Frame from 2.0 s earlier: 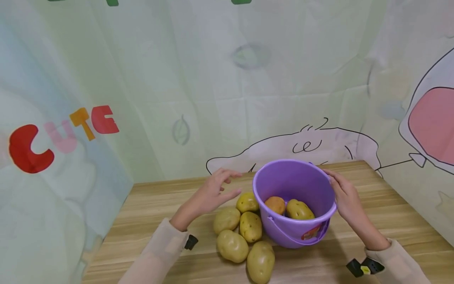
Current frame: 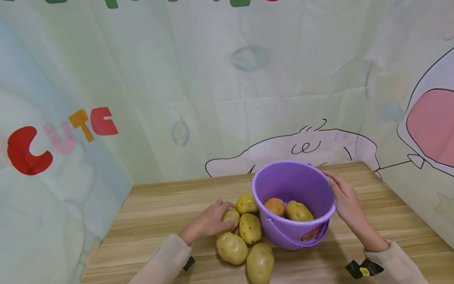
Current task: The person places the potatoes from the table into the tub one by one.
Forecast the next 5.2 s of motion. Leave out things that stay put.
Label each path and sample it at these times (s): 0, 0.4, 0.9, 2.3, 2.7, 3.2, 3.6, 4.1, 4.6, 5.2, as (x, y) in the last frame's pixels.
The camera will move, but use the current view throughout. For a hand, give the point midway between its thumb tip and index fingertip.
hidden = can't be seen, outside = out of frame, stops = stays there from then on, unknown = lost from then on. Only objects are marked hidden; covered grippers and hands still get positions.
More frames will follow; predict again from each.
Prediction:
tan oval potato: (228, 220) (229, 220) (229, 220) (224, 210) (225, 206) (226, 200) (229, 192) (243, 178) (251, 174) (265, 176)
left hand: (228, 213) (227, 215) (227, 215) (223, 202) (225, 198) (227, 194) (230, 188) (243, 175) (251, 171) (265, 172)

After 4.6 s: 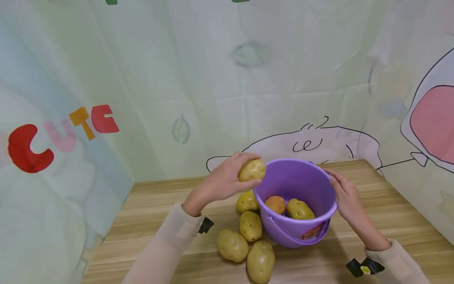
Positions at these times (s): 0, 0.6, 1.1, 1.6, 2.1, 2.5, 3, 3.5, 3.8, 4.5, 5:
tan oval potato: (252, 172) (265, 174) (278, 176) (284, 183) (289, 188) (288, 196) (283, 192) stops
left hand: (252, 169) (266, 170) (278, 174) (284, 180) (288, 185) (290, 188) (284, 186) (274, 180) (266, 173) (250, 166) (240, 168)

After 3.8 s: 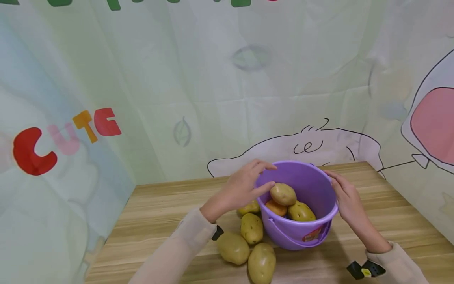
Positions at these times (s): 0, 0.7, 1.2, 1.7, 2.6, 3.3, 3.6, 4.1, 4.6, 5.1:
left hand: (266, 175) (250, 168) (240, 170) (240, 181) (246, 191) (250, 194) (251, 197) stops

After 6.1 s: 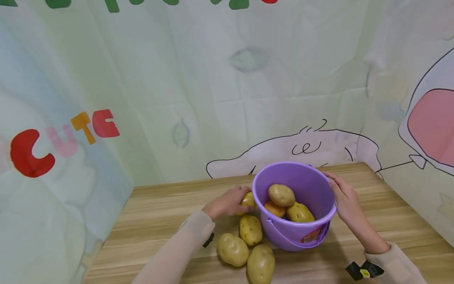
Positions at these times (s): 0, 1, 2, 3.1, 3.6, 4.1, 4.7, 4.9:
yellow potato: (248, 203) (240, 203) (233, 204) (232, 192) (242, 185) (258, 184) (274, 187) (279, 189)
left hand: (245, 199) (236, 199) (231, 201) (232, 188) (241, 182) (256, 182) (271, 185) (276, 187)

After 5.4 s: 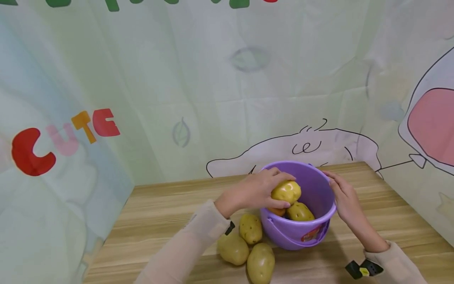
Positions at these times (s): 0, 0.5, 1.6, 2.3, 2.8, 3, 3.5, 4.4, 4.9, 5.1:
yellow potato: (286, 192) (285, 208) (280, 209) stops
left hand: (282, 191) (282, 193) (267, 188) (251, 189) (237, 197) (232, 203) (228, 222) (228, 239) (230, 246) (229, 248)

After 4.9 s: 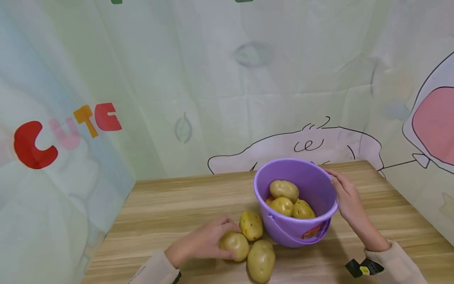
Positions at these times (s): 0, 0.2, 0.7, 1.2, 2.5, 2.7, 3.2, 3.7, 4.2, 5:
large tan potato: (233, 246) (233, 247) (234, 247) (233, 246) (227, 232) (225, 227) (227, 218) (231, 206) (241, 196) (267, 184)
left hand: (230, 242) (230, 244) (230, 245) (230, 245) (223, 229) (222, 226) (223, 216) (228, 204) (236, 195) (261, 185)

